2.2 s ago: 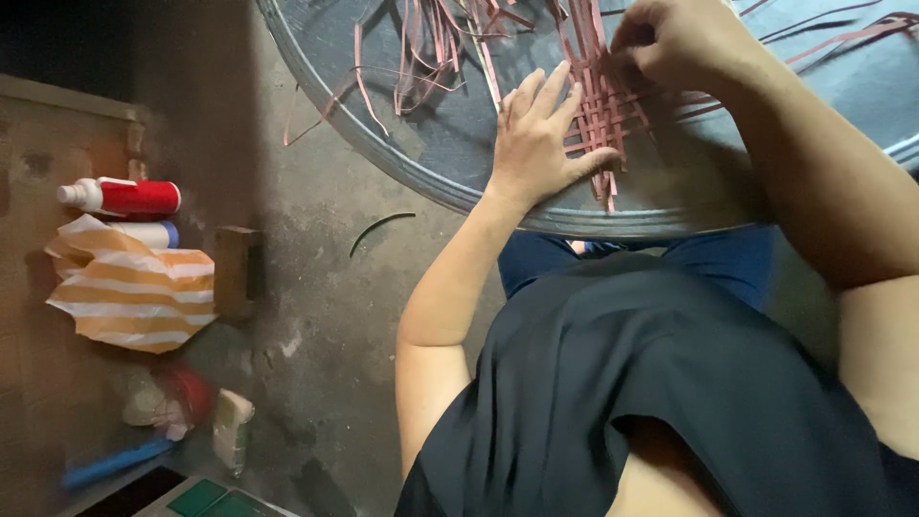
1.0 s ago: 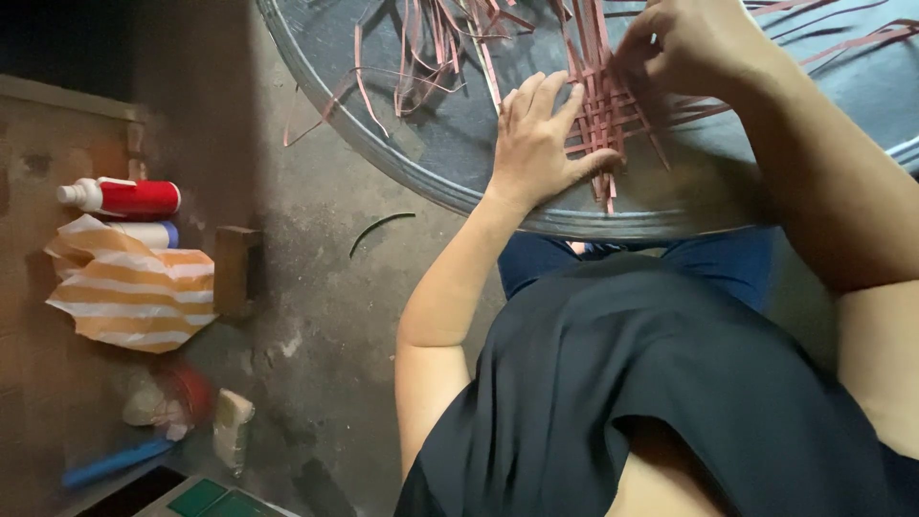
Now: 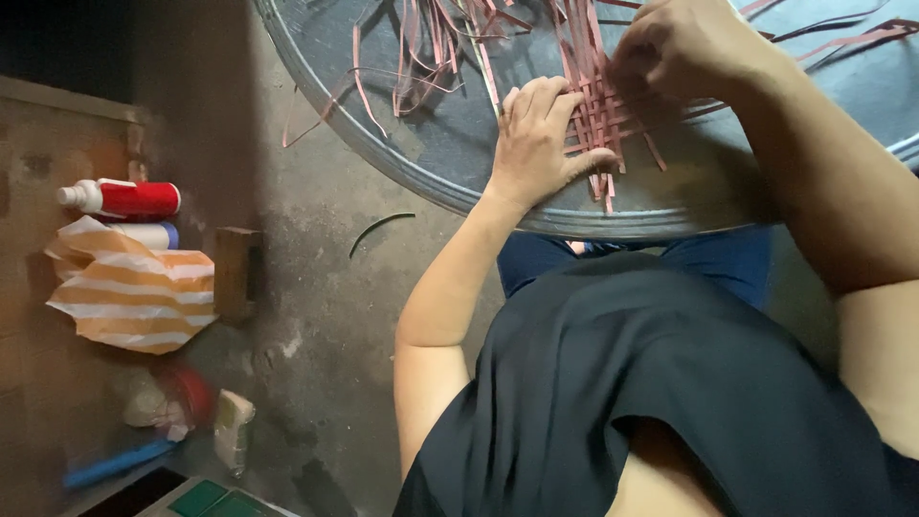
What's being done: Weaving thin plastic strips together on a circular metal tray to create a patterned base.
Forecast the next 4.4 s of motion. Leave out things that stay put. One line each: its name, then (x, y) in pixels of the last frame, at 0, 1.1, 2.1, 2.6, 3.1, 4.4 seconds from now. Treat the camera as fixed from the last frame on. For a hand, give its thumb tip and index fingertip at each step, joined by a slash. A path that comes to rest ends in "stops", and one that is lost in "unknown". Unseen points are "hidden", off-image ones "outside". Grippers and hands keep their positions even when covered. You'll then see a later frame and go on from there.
left hand: (615, 157)/(578, 95) (615, 156)/(576, 77) (585, 130)/(568, 85) (583, 131)/(566, 89) (583, 132)/(564, 95) (574, 122)/(571, 100)
right hand: (641, 69)/(621, 60) (622, 140)/(609, 78) (609, 141)/(612, 84) (610, 145)/(613, 96) (614, 135)/(608, 90) (634, 122)/(609, 95)

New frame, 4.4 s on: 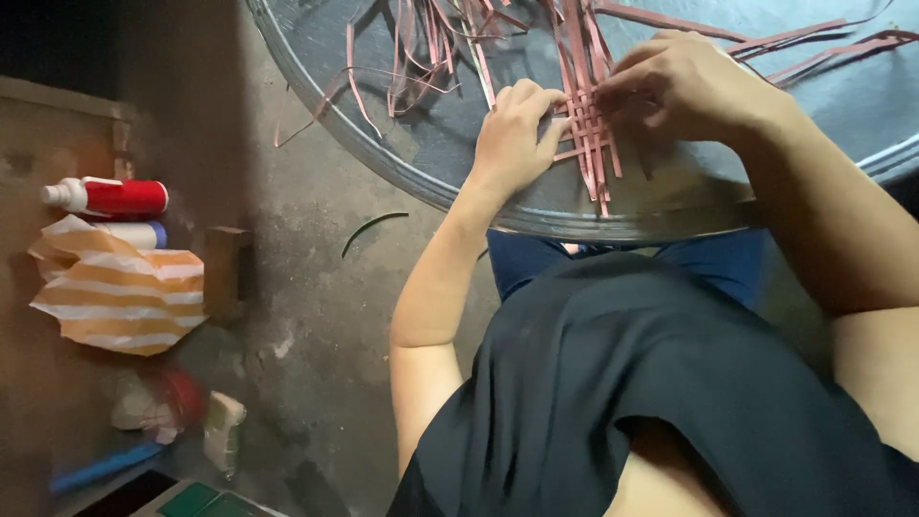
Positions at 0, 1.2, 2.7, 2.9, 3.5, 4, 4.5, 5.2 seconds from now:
left hand: (567, 122)/(564, 100) (553, 124)/(576, 105) (564, 139)/(576, 127) (569, 157)/(574, 128) (571, 152)/(568, 139) (564, 147)/(578, 123) (556, 148)/(585, 127) (591, 143)/(591, 104)
right hand: (627, 122)/(602, 95) (629, 105)/(603, 93) (628, 124)/(615, 109) (635, 142)/(612, 123) (639, 139)/(632, 138) (634, 137)/(619, 122) (636, 135)/(624, 126) (620, 124)/(618, 107)

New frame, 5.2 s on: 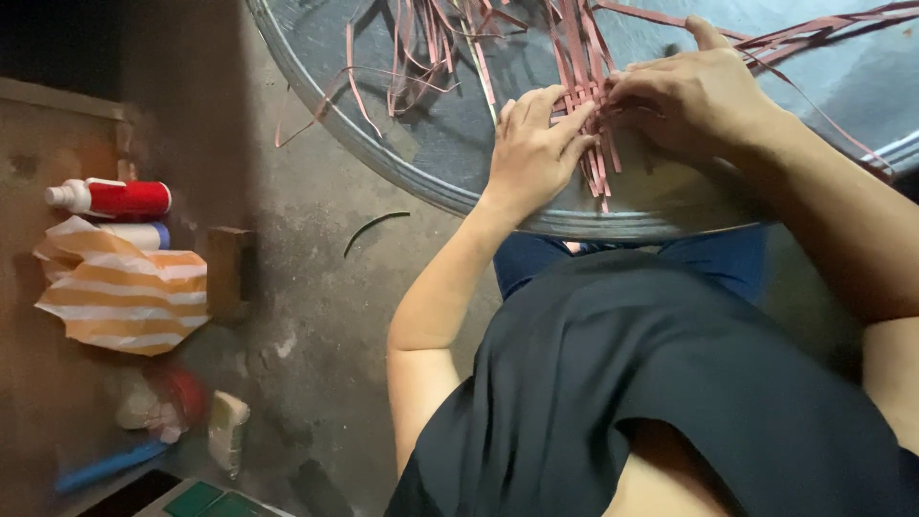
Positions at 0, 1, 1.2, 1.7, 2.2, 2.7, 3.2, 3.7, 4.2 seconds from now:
left hand: (591, 140)/(591, 101) (603, 153)/(602, 108) (603, 152)/(600, 109) (602, 154)/(595, 119) stops
right hand: (620, 120)/(618, 104) (671, 122)/(634, 83) (661, 127)/(630, 77) (645, 136)/(626, 68) (635, 142)/(618, 77) (633, 136)/(612, 74) (631, 137)/(623, 64) (660, 67)/(661, 64) (654, 68)/(650, 52)

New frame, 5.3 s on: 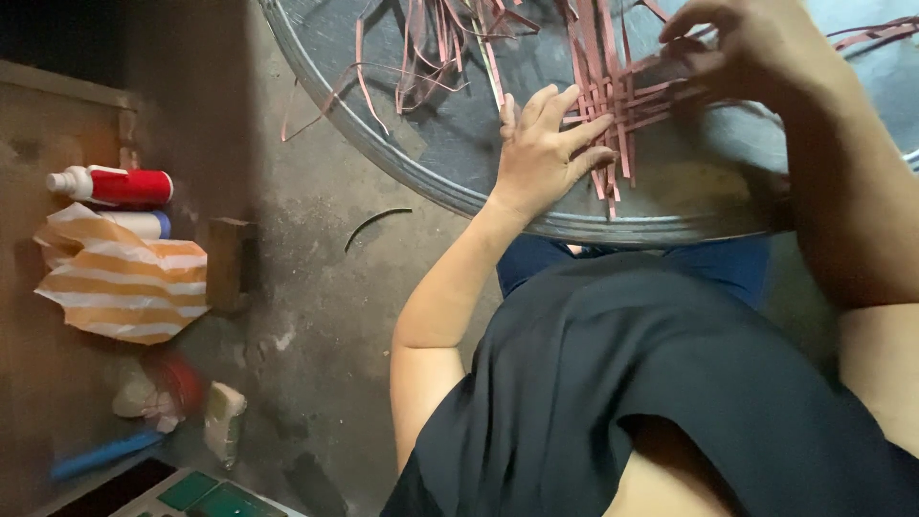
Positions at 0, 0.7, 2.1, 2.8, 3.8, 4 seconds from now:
left hand: (610, 157)/(606, 119) (611, 155)/(573, 87) (613, 159)/(612, 103) (611, 154)/(619, 113) stops
right hand: (671, 67)/(669, 29) (665, 75)/(655, 51) (662, 85)/(648, 78) (677, 98)/(670, 92) (668, 90)/(664, 78) (665, 95)/(661, 78)

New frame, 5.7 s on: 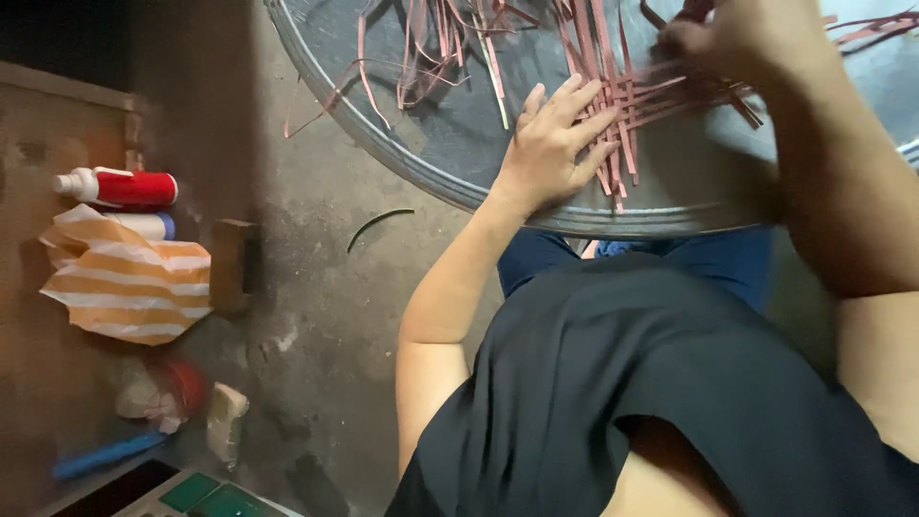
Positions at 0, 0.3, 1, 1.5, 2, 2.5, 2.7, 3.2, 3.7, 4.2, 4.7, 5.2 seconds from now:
single pink plastic strip: hidden hidden hidden (667, 58) (665, 60) (696, 49) (668, 59) (645, 89) (687, 36) (662, 41) (649, 51) (645, 54)
left hand: (608, 146)/(614, 110) (611, 144)/(611, 110) (613, 147)/(612, 114) (606, 152)/(601, 119) (586, 143)/(589, 129) (598, 135)/(593, 129) (599, 134)/(594, 130) (599, 135)/(595, 121) (604, 135)/(608, 95) (598, 134)/(615, 80) (600, 136)/(615, 81) (605, 135)/(616, 72)

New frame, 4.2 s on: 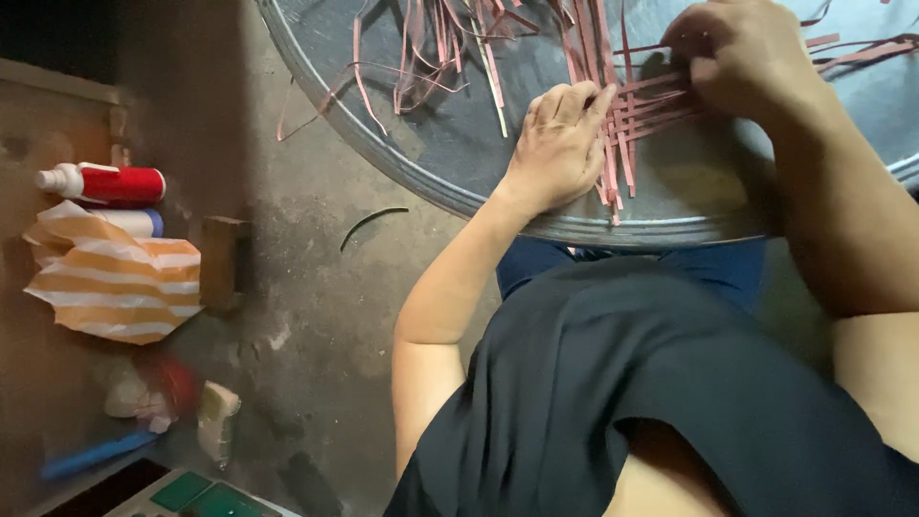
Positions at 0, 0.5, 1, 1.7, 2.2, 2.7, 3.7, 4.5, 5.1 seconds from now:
single pink plastic strip: (661, 47) (647, 57) (643, 60) (644, 62) (643, 69) (641, 65) (624, 61) stops
left hand: (595, 140)/(613, 86) (598, 142)/(613, 87) (602, 141)/(614, 78) (606, 139)/(619, 76) (608, 142)/(617, 89) (608, 136)/(625, 77) (603, 77)/(612, 54) unknown
right hand: (695, 46)/(676, 39) (659, 58)/(659, 51) (657, 55)/(661, 56) (668, 70)/(664, 72) (643, 79)/(660, 74) (660, 66)/(662, 60) (650, 80)/(638, 67) (652, 75)/(634, 70) (643, 76)/(634, 74)

